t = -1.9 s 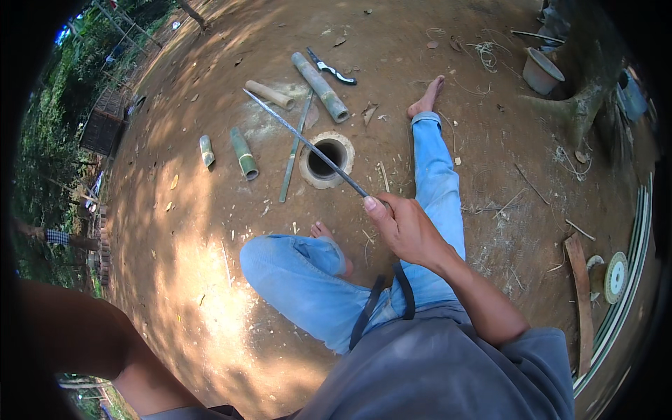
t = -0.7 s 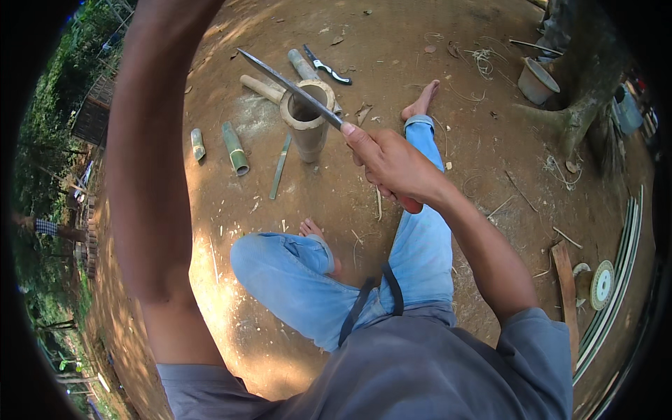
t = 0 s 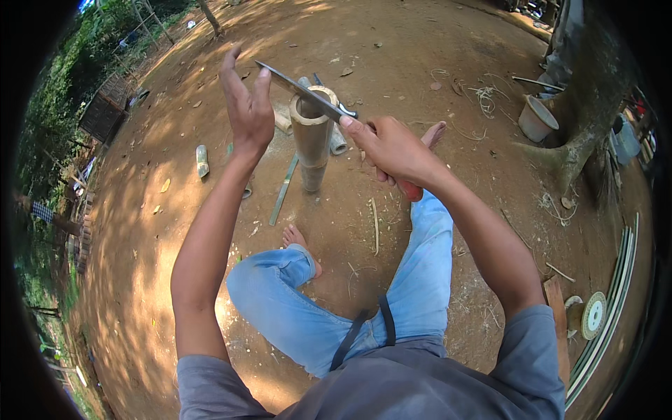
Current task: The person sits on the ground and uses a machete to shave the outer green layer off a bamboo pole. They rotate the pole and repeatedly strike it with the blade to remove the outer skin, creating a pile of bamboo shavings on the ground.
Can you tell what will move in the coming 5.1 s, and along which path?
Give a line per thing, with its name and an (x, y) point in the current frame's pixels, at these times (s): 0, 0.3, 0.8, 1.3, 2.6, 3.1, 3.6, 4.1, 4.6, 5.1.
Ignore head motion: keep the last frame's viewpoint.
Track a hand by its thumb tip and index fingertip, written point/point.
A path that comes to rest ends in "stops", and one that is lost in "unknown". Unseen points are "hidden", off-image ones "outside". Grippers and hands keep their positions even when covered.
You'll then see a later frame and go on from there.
machete with wooden handle: (331, 111) (301, 62) outside (317, 69) (307, 99) (317, 100) (321, 100) (330, 22) (320, 46) (277, 145)
long thick bamboo pole: (312, 147) (299, 126) (313, 82) (318, 135) (297, 149) (309, 155) (296, 152) (291, 129) (292, 140) (280, 137)
left hand: (269, 69)/(239, 49) (316, 145)/(293, 124) (303, 102)/(276, 95) (338, 163)/(301, 151) (329, 199)/(302, 191) (244, 44)/(228, 80) (234, 63)/(233, 96) (206, 55)/(208, 88) (205, 73)/(211, 103) (180, 128)/(197, 131)
right hand: (344, 125)/(368, 152) (319, 77)/(331, 76) (301, 2)/outside (347, 92)/(354, 78) (352, 109)/(347, 99) (356, 130)/(359, 110) (376, 112)/(377, 103) (371, 65)/(375, 57) (377, 77)/(378, 69) (273, 193)/(289, 203)

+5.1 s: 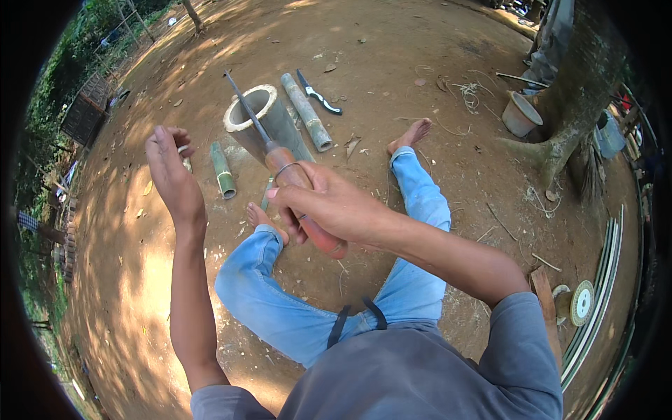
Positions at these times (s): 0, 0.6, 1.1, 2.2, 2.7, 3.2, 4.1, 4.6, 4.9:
machete with wooden handle: (270, 145) (170, 147) (140, 122) (171, 120) (213, 79) (208, 83) (206, 94) (217, 85) (229, 97)
long thick bamboo pole: (271, 136) (246, 160) (219, 210) (242, 130) (252, 107) (247, 112) (246, 118) (250, 112) (261, 119)
shorter gray-green bamboo log: (306, 111) (306, 111) (299, 108) (341, 166) (342, 69) (471, 4) (299, 84) (348, 29) (331, 58)
left hand: (165, 128)/(181, 131) (172, 190)/(169, 179) (140, 194)/(119, 188) (173, 150)/(161, 150) (202, 104)/(193, 104) (196, 107)/(193, 106) (183, 116)/(181, 112) (190, 102)/(188, 101) (192, 127)/(186, 127)
right hand: (269, 196)/(283, 205) (349, 180)/(356, 180) (313, 145)/(323, 122) (355, 205)/(360, 203) (365, 178)/(378, 143) (438, 4)/outside (368, 180)/(368, 130) (373, 137)/(380, 98) (376, 171)/(380, 115)

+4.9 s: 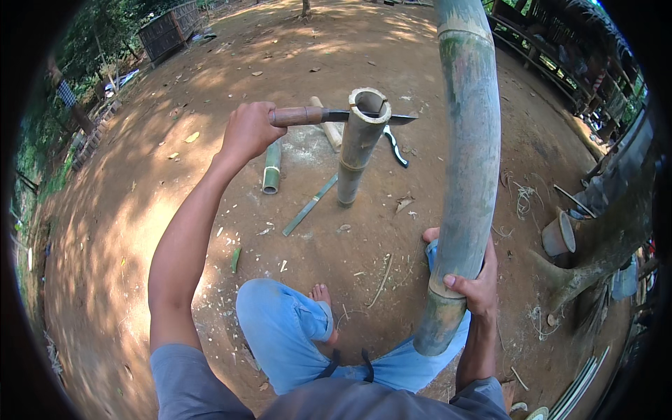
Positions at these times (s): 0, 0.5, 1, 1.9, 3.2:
machete with wooden handle: (334, 115) (313, 105) (321, 103) (314, 100) (348, 91)
long thick bamboo pole: (355, 155) (349, 178) (345, 173) (340, 142) (357, 148)
shorter gray-green bamboo log: (472, 163) (375, 179) (384, 177) (559, 161) (411, 168)
left hand: (283, 125)/(276, 120) (289, 113)/(285, 109) (283, 115)/(278, 112) (281, 112)/(276, 108) (295, 93)/(289, 86)
right hand: (448, 276)/(467, 216) (405, 300)/(413, 239) (405, 294)/(415, 231) (522, 188)/(534, 146) (419, 267)/(433, 202)

